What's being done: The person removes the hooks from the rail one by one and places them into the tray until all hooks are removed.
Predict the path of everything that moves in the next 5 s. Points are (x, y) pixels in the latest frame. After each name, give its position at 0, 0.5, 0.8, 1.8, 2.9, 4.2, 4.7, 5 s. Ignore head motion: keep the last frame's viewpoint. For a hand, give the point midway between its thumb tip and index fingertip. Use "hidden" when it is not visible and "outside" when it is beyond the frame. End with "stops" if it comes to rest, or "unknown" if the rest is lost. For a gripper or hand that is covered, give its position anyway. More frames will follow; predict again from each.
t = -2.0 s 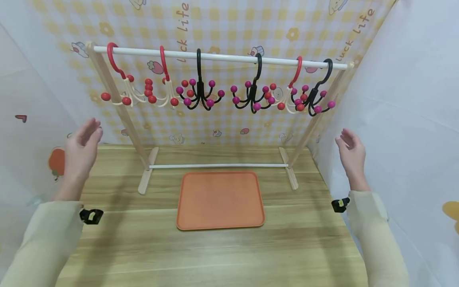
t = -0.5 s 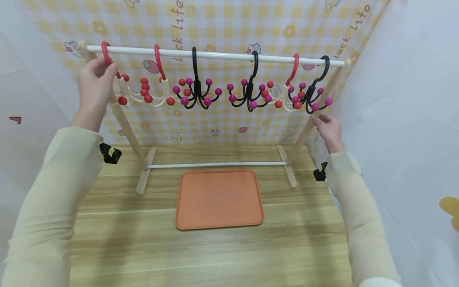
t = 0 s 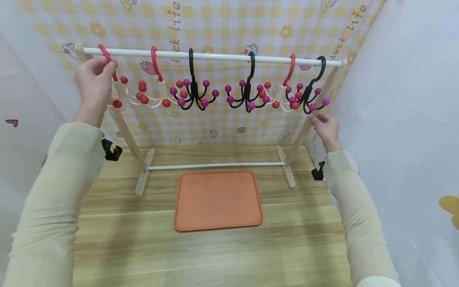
red and cream multi-prong hook: (118, 84) (116, 83) (112, 80) (98, 81) (152, 146) (189, 178) (192, 182) (193, 183)
left hand: (108, 57) (107, 54) (99, 50) (72, 50) (139, 131) (184, 171) (189, 175) (189, 178)

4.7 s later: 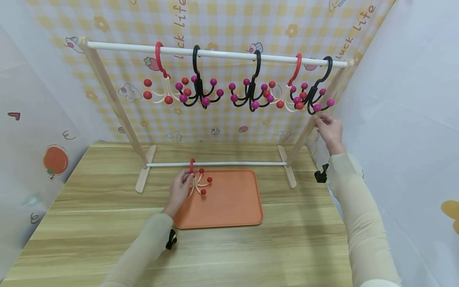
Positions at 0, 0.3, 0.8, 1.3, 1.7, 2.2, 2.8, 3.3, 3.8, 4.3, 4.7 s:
red and cream multi-prong hook: (166, 81) (166, 81) (166, 81) (166, 81) (166, 81) (166, 81) (167, 82) (167, 82) (168, 83) (164, 79) (157, 80)
left hand: (190, 174) (191, 176) (186, 171) (171, 143) (161, 122) (148, 82) (158, 63) (160, 57) (160, 55) (156, 47) (144, 48)

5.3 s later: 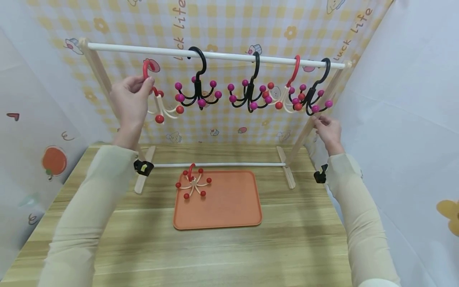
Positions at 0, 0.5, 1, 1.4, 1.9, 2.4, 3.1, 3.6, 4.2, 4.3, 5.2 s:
red and cream multi-prong hook: (158, 100) (178, 129) (201, 148) (213, 163) (221, 175) (220, 178) (219, 181) stops
left hand: (147, 75) (170, 110) (196, 131) (210, 146) (216, 159) (216, 168) (217, 169) (220, 173) (220, 173) (219, 171) (181, 123)

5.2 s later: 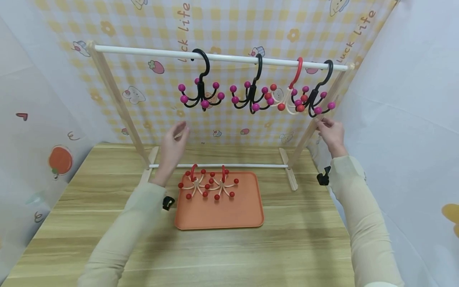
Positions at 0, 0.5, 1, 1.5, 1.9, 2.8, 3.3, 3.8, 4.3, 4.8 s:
left hand: (184, 124) (145, 104) (106, 87) (113, 96) stops
right hand: (317, 118) (317, 117) (317, 118) (316, 118) (321, 116) (320, 80) (259, 74) (217, 72) (201, 66) (199, 63)

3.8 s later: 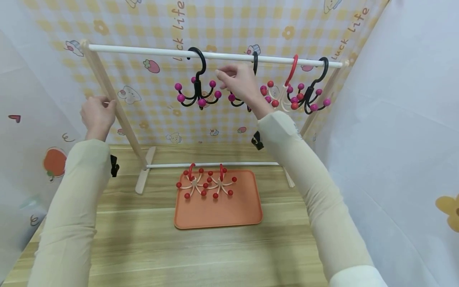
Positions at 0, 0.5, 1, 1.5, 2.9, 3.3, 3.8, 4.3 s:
black hook with magenta balls: (198, 84) (198, 85) (197, 85) (201, 79) (235, 137) (246, 151) (250, 168) (248, 178)
right hand: (214, 70) (197, 65) (195, 62) (200, 54) (236, 121) (246, 138) (251, 159) (249, 170)

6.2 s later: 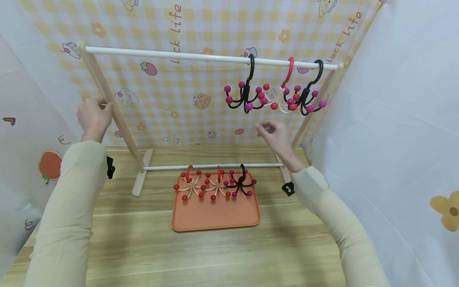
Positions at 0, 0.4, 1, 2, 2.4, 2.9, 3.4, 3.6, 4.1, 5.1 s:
black hook with magenta balls: (247, 90) (247, 90) (246, 90) (247, 87) (240, 112) (225, 155) (212, 181) (204, 192) (192, 206) (186, 212)
right hand: (254, 125) (257, 87) (241, 71) (247, 65) (239, 94) (222, 143) (206, 173) (197, 184) (183, 201) (178, 210)

